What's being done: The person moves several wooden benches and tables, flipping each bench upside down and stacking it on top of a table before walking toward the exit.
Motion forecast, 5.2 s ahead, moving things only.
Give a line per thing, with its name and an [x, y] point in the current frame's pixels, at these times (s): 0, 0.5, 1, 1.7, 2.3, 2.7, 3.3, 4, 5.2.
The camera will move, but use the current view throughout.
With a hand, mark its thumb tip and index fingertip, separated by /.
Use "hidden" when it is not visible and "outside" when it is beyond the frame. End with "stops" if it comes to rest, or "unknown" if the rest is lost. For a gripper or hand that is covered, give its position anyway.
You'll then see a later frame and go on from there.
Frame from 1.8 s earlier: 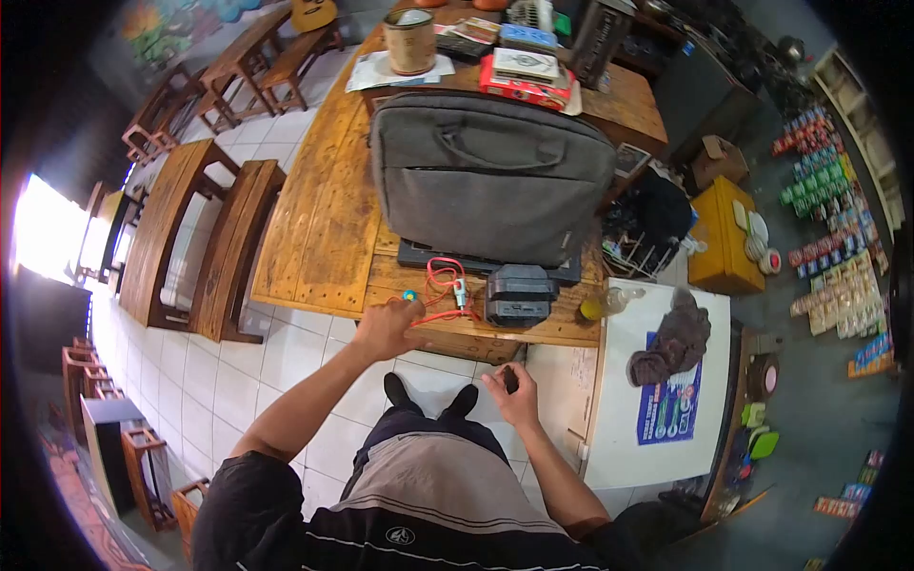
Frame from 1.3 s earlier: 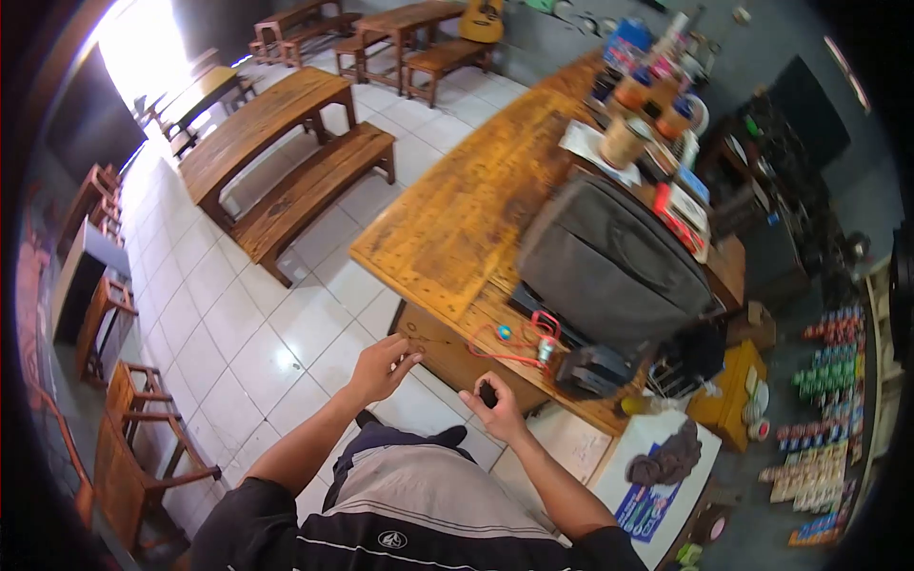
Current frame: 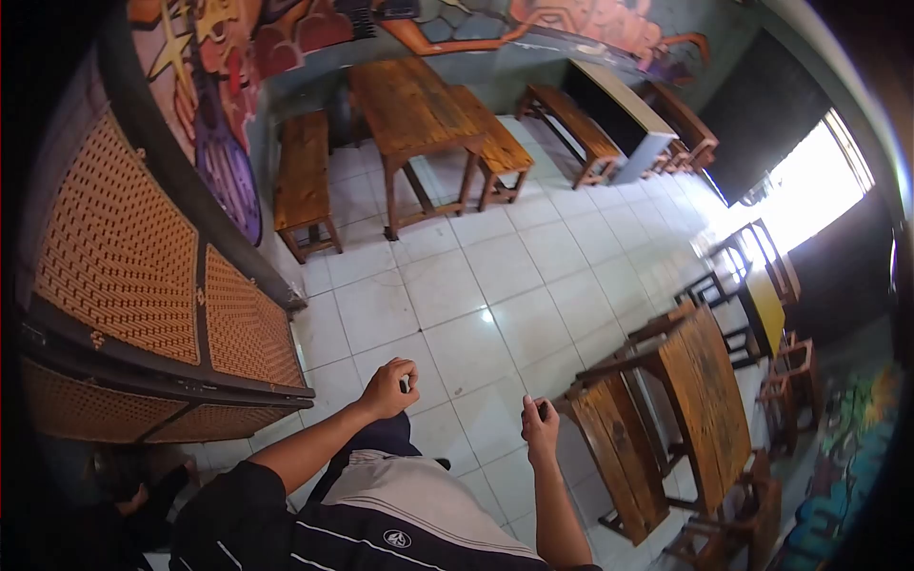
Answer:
dark-knotted wooden bench: [303, 171] [303, 171] [303, 171] [303, 171] [303, 171] [303, 171] [303, 171] [303, 171] [303, 149]
small black hand tool: [543, 410] [492, 288] [596, 277] [584, 172] [531, 120] [436, 117] [377, 127] [309, 114] [317, 110]
left hand: [413, 389]/[408, 383] [395, 241]/[381, 256] [496, 195]/[477, 195] [519, 143]/[508, 142] [479, 129]/[473, 136] [386, 141]/[382, 151] [311, 141]/[310, 147] [267, 118]/[265, 122] [305, 153]/[291, 149]
right hand: [526, 396]/[530, 413] [495, 261]/[484, 264] [602, 256]/[592, 261] [586, 159]/[581, 163] [527, 110]/[524, 113] [430, 107]/[428, 112] [375, 121]/[374, 123] [309, 109]/[309, 111] [316, 111]/[316, 109]

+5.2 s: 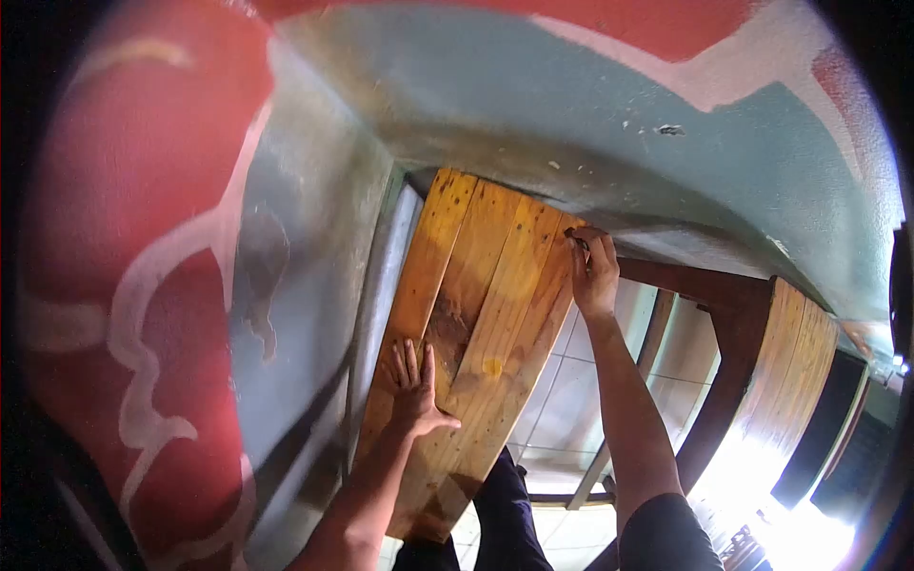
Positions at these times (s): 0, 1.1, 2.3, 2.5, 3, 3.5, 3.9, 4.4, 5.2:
dark-knotted wooden bench: [464, 343] [451, 395] [453, 459] [455, 458] [472, 511] stops
wooden plank table: [771, 393] [771, 393] [771, 393] [771, 393] [771, 393] [771, 393] [670, 542] [659, 533] [642, 527]
small black hand tool: [580, 243] [454, 541] [460, 548] [473, 546] outside outside outside outside outside
left hand: [458, 425]/[425, 345] [376, 508]/[373, 508] [409, 533]/[399, 521] [413, 534]/[394, 519] [391, 541]/[394, 527] outside outside outside outside
right hand: [576, 239]/[579, 233] [442, 544]/[450, 536] [450, 548]/[458, 543] [462, 546]/[468, 543] outside outside outside outside outside

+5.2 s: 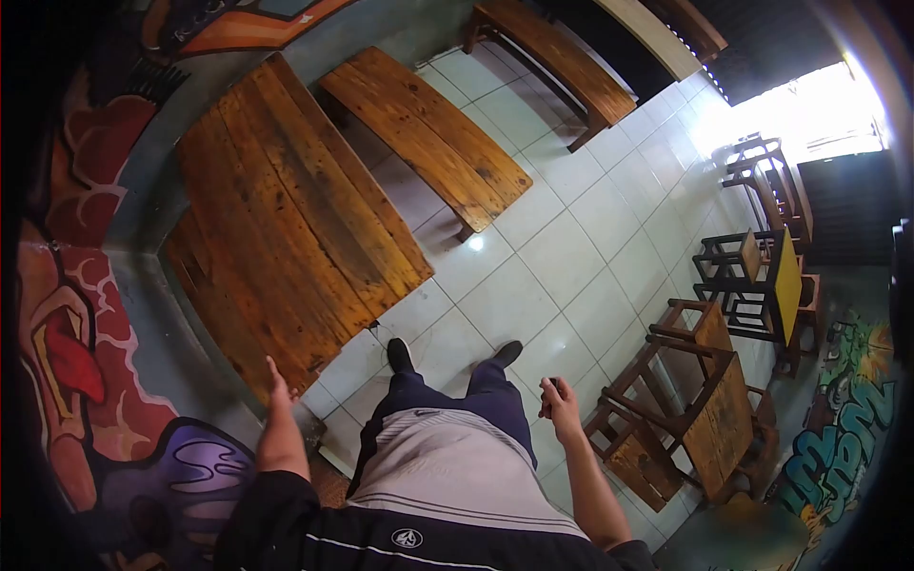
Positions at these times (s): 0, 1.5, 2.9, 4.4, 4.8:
reddish-brown wooden bench: [426, 136] [426, 136] [426, 136] [418, 115] [439, 106]
small black hand tool: [547, 400] [579, 155] [550, 110] hidden hidden
left hand: [271, 356]/[284, 380] [502, 189]/[488, 192] [558, 156]/[550, 168] [437, 137]/[418, 152] [454, 120]/[441, 130]
right hand: [545, 379]/[543, 388] [579, 146]/[575, 149] [548, 108]/[548, 113] [395, 101]/[376, 111] [409, 83]/[398, 92]

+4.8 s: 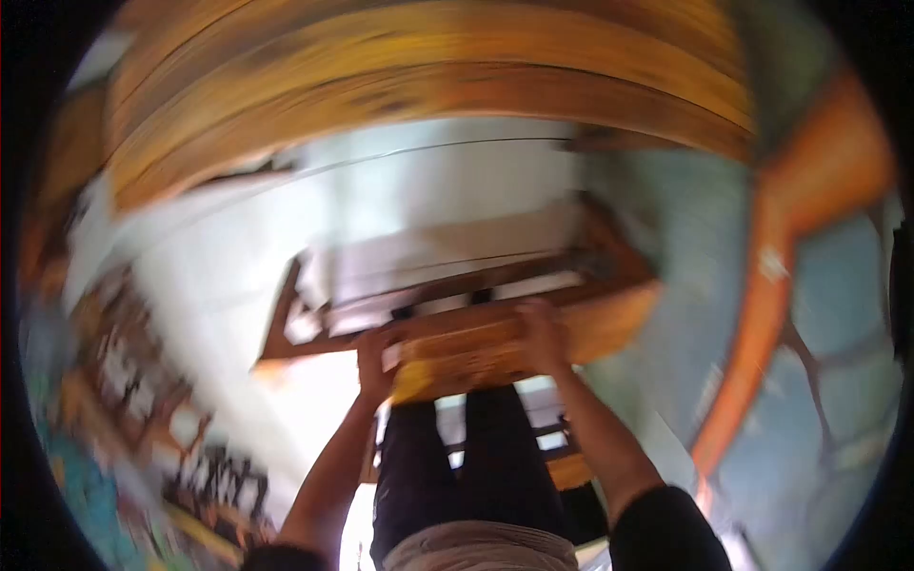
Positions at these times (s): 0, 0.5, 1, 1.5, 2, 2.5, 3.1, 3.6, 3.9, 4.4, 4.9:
reddish-brown wooden bench: [460, 347] [443, 357] [447, 354] [398, 362] [375, 362] [395, 359] [446, 315] [453, 285] [450, 289] [432, 364] [416, 374]
small black hand tool: hidden hidden [409, 299] [263, 327] [249, 322] [273, 311] [619, 304] [637, 257] [633, 269] hidden hidden
left hand: [406, 360]/[399, 333] [371, 369]/[332, 341] [293, 367]/[264, 375] [306, 367]/[264, 373] [302, 366]/[261, 370] [305, 369]/[262, 371] [285, 333]/[248, 331] [276, 339]/[267, 353] [274, 349]/[265, 357] [243, 392]/[227, 400] [193, 414]/[178, 401]
right hand: [527, 334]/[522, 309] [606, 291]/[618, 279] [409, 274]/[401, 284] [249, 320]/[265, 325] [235, 312]/[251, 318] [258, 289]/[272, 295] [605, 296]/[616, 296] [624, 250]/[649, 249] [620, 262]/[644, 258] [611, 341]/[638, 332] [724, 436]/[756, 386]

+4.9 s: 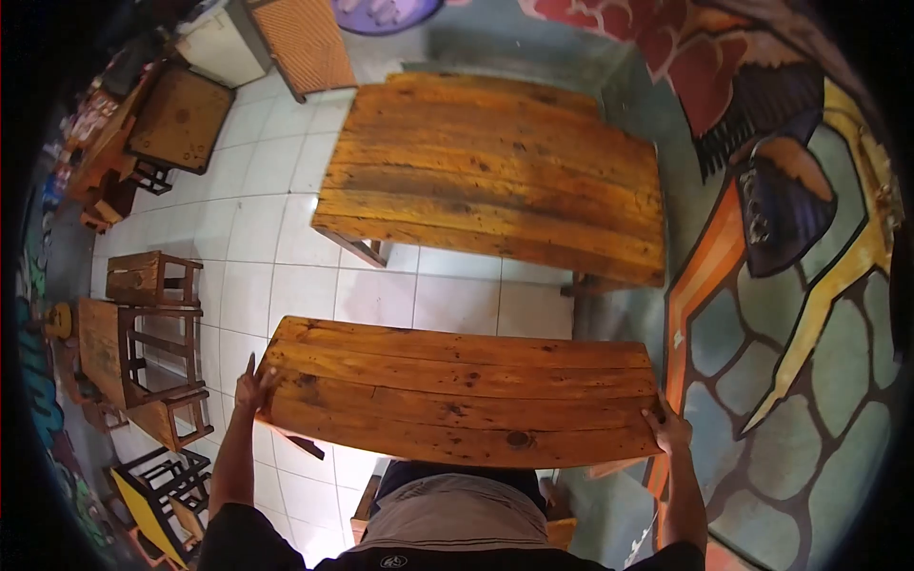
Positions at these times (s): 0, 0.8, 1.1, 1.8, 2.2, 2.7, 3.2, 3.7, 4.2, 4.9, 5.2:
reddish-brown wooden bench: [460, 395] [506, 170] [476, 221] [492, 129] [433, 200] [444, 191] [507, 107] [543, 85] [576, 107] [540, 98] [541, 97]
small black hand tool: hidden hidden hidden hidden hidden hidden hidden [544, 92] [557, 115] stops
left hand: [267, 382]/[265, 364] [276, 180]/[246, 209] [302, 100]/[287, 90] [460, 201]/[446, 138] [442, 193]/[449, 128] [401, 345]/[406, 300] [418, 239]/[426, 199] [436, 125]/[450, 90] [452, 143]/[463, 106] [474, 158]/[481, 120] [471, 162]/[480, 122]
right hand: [645, 409]/[665, 389] [689, 252]/[696, 264] [685, 229]/[700, 247] [618, 257]/[624, 248] [481, 328]/[486, 314] [487, 334]/[492, 318] [509, 250]/[519, 230] [534, 139]/[536, 111] [550, 163]/[549, 130] [567, 179]/[566, 138] [554, 164]/[563, 125]

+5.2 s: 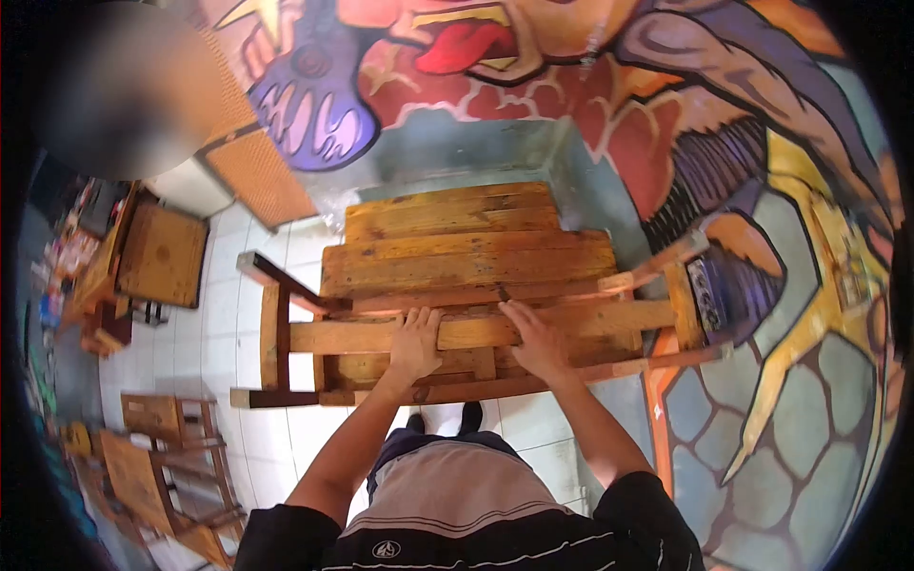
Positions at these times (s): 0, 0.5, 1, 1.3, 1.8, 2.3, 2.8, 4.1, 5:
reddish-brown wooden bench: [478, 340] [500, 390] [525, 417] [566, 477] stops
small black hand tool: [503, 294] [493, 496] outside outside outside outside outside outside [451, 570]
left hand: [438, 353]/[438, 316] [438, 346]/[436, 308] [458, 359]/[467, 318] [512, 558]/[542, 551] outside outside outside outside outside
right hand: [507, 345]/[509, 307] [487, 498]/[493, 493] outside outside outside outside outside outside outside/[452, 569]

